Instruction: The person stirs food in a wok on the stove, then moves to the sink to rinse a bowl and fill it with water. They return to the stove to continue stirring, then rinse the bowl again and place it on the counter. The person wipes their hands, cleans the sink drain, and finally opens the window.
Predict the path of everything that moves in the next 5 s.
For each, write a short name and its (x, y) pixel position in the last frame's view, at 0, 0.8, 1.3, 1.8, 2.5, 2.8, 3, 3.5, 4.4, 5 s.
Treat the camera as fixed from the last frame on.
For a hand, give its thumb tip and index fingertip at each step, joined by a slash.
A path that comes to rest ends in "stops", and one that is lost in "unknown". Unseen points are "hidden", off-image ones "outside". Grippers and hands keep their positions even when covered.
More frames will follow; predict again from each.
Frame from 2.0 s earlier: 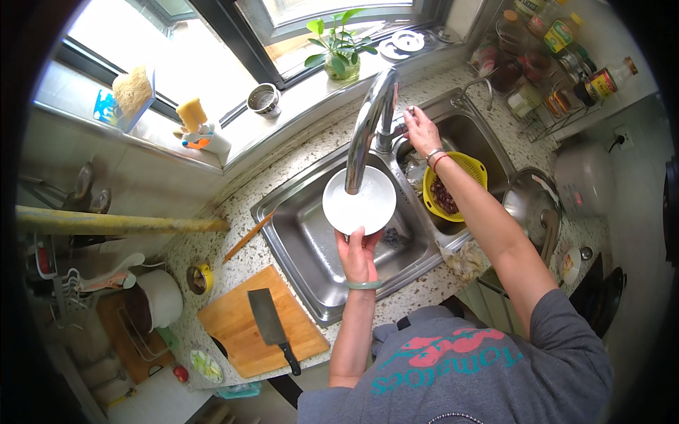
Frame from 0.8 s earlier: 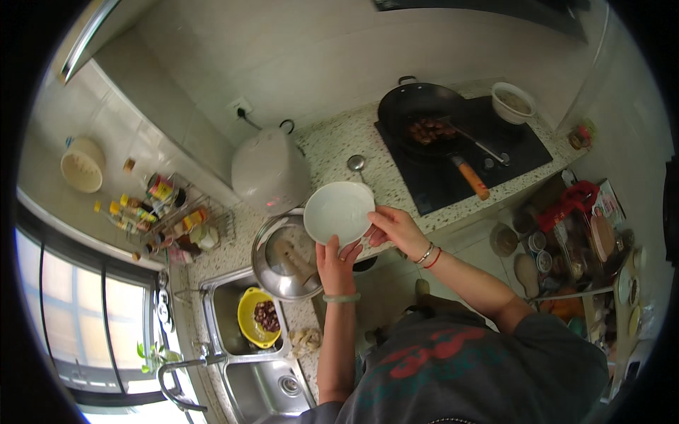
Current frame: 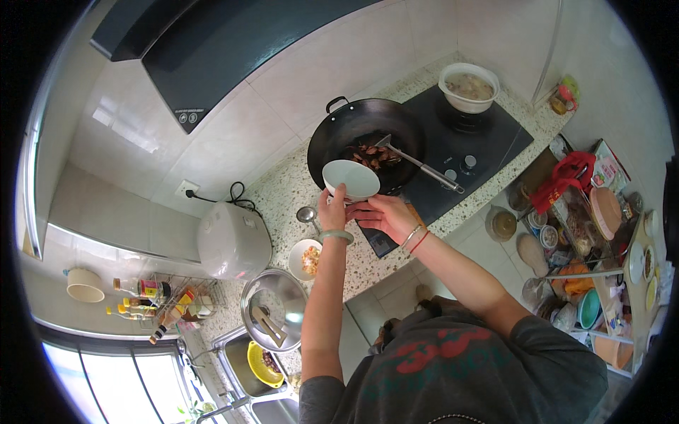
white ceramic bowl: (351, 180) (331, 182) (354, 263) (351, 257) (346, 259) stops
left hand: (340, 184)/(337, 185) (331, 199)/(315, 193) (360, 281)/(352, 270) (357, 271)/(348, 265) (464, 225)/(462, 218) (469, 223)/(467, 215) (468, 217)/(465, 209) (470, 227)/(468, 219) (435, 305)/(441, 298) (370, 403)/(366, 396)
right hand: (371, 198)/(360, 199) (361, 201)/(354, 193) (387, 268)/(383, 271) (400, 258)/(396, 263) (459, 166)/(457, 162) (449, 171)/(449, 159) (449, 171)/(447, 160) (451, 165)/(451, 153) (438, 292)/(437, 299) (357, 387)/(343, 387)

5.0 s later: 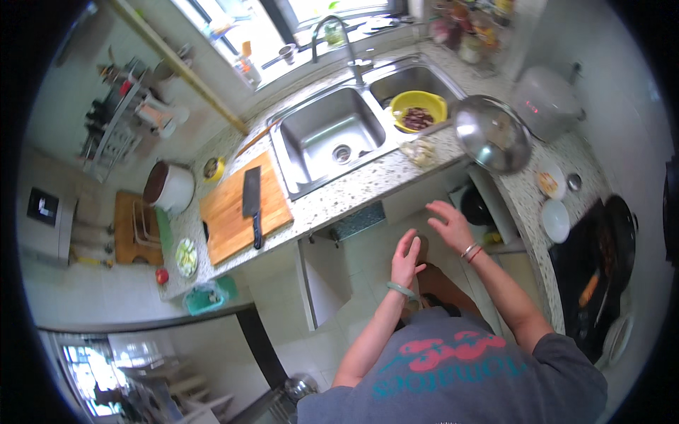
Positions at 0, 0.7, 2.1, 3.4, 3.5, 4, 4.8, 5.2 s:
pale yellow dishcloth: (418, 153) (391, 142) (316, 154) (292, 105) (293, 110) (307, 123) (332, 136) (324, 133)
left hand: (418, 238)/(415, 232) (390, 171)/(389, 168) (297, 160)/(312, 159) (308, 114)/(308, 128) (319, 121)/(312, 131) (325, 138)/(325, 144) (319, 131)/(323, 132) (316, 123)/(323, 124)
right hand: (433, 223)/(432, 206) (399, 145)/(397, 140) (319, 135)/(315, 138) (288, 100)/(284, 93) (284, 101)/(279, 97) (295, 102)/(300, 114) (329, 122)/(330, 123) (338, 119)/(344, 122)

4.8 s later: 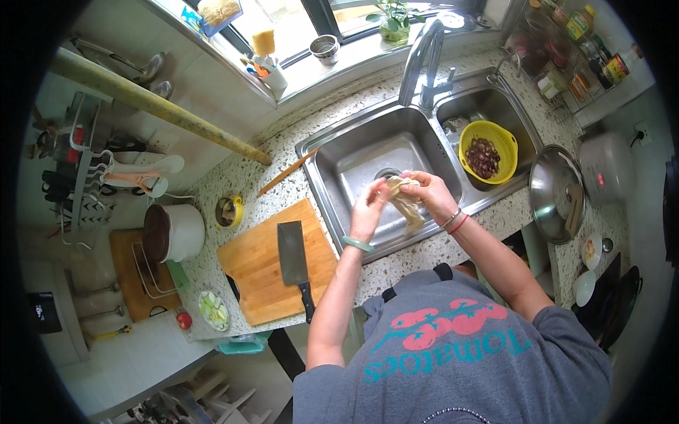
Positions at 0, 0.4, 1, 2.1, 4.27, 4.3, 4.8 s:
pale yellow dishcloth: (405, 199) (401, 204) (447, 214) (418, 129) (344, 183) (341, 186) (363, 255)
left hand: (387, 189)/(387, 183) (393, 190)/(396, 185) (425, 203)/(418, 205) (422, 125)/(415, 131) (352, 193)/(351, 186) (349, 199)/(347, 191) (380, 280)/(372, 267)
right hand: (405, 185)/(401, 179) (419, 183)/(419, 176) (477, 206)/(477, 195) (421, 136)/(431, 133) (350, 179)/(342, 169) (345, 185)/(338, 175) (369, 274)/(354, 262)

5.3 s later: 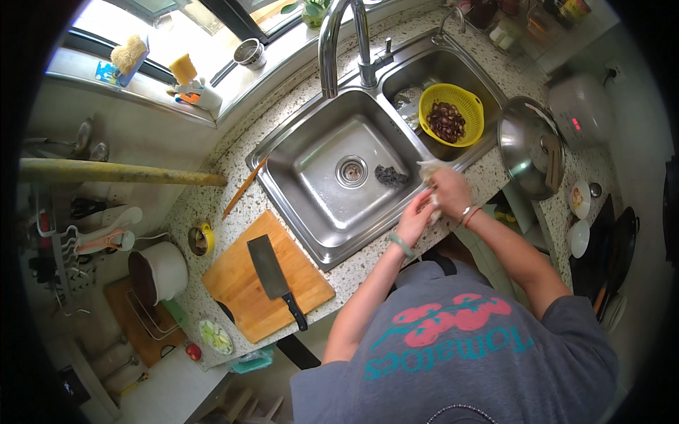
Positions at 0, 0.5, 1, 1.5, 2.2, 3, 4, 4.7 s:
pale yellow dishcloth: (433, 180) (443, 197) stops
round metal drain strainer: (352, 172) (352, 172) (352, 172) (351, 170) (352, 171) (333, 174) (277, 419) (245, 375)
left hand: (434, 203)/(432, 190) (416, 199)/(410, 187) (359, 219)/(358, 213) (358, 217)/(359, 212) (359, 219)/(360, 213) (344, 221)/(345, 213) (277, 405)/(278, 395) (247, 367)/(244, 361)
right hand: (435, 187)/(437, 182) (404, 181)/(404, 179) (364, 182)/(364, 182) (360, 183)/(363, 179) (369, 181)/(367, 178) (354, 175)/(348, 177) (294, 404)/(287, 409) (240, 353)/(240, 350)

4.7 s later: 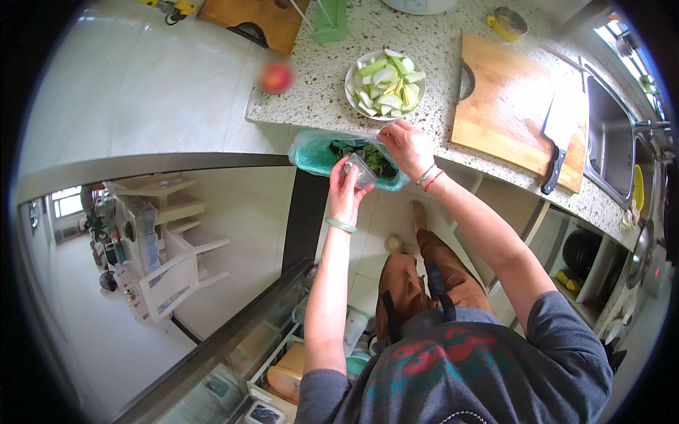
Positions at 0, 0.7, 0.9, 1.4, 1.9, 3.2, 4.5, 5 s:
round metal drain strainer: (359, 172) (352, 162) (361, 166) (359, 163) (359, 163) (357, 179) (583, 325) (622, 235)
left hand: (353, 168)/(348, 157) (364, 164)/(341, 155) (372, 170)/(351, 155) (367, 169)/(354, 148) (365, 176)/(358, 151) (338, 166)/(366, 157) (584, 307)/(591, 314) (624, 214)/(627, 228)
right hand: (382, 139)/(386, 136) (391, 140)/(394, 138) (392, 139)/(395, 138) (393, 136)/(396, 135) (393, 137)/(396, 136) (359, 190)/(364, 187) (586, 341)/(588, 339) (628, 244)/(625, 245)

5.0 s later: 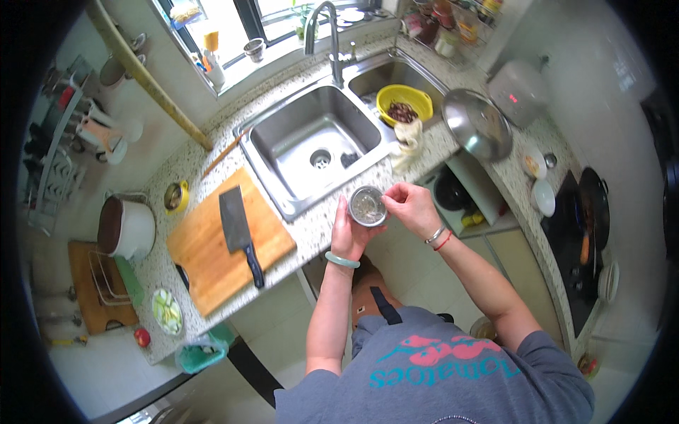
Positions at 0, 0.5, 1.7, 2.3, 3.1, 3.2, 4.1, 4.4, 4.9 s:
pale yellow dishcloth: (406, 142) (406, 142) (406, 142) (406, 142) (402, 166) (409, 169) (382, 178) (461, 219) (535, 304)
round metal drain strainer: (367, 206) (325, 150) (323, 164) (323, 157) (323, 157) (323, 157) (323, 157) (323, 157) hidden
left hand: (339, 197)/(370, 189) (315, 157)/(315, 158) (317, 176)/(314, 171) (373, 139)/(368, 130) (398, 147)/(402, 152) (401, 144)/(416, 153) (387, 188)/(390, 175) (458, 208)/(459, 209) (535, 298)/(535, 306)
right hand: (385, 199)/(388, 199) (335, 143)/(339, 144) (336, 162)/(335, 160) (395, 148)/(398, 130) (423, 157)/(405, 152) (439, 165)/(418, 159) (451, 180)/(429, 178) (478, 231)/(475, 223) (536, 309)/(544, 306)

